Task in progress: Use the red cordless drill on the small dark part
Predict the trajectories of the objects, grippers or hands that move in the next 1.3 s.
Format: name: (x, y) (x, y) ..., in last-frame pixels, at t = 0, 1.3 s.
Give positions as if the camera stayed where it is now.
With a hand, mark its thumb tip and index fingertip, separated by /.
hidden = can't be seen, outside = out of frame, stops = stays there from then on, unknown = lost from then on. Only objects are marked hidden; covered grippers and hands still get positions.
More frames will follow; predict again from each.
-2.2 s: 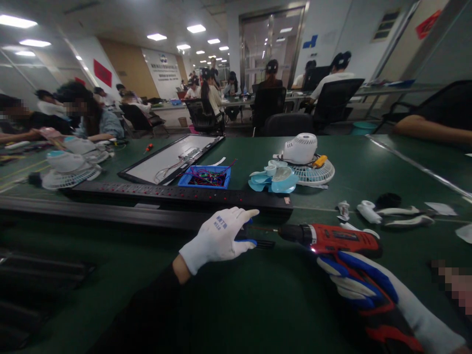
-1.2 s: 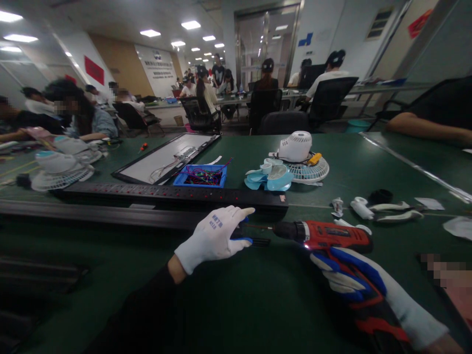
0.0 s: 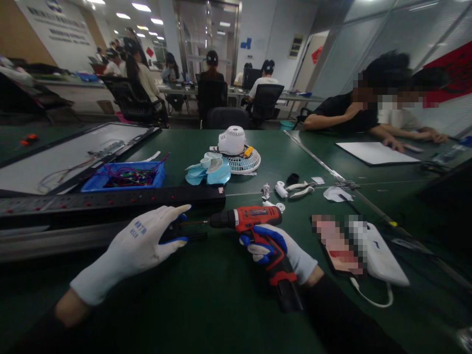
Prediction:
right hand: (255, 225)/(246, 239) (256, 220)/(242, 229)

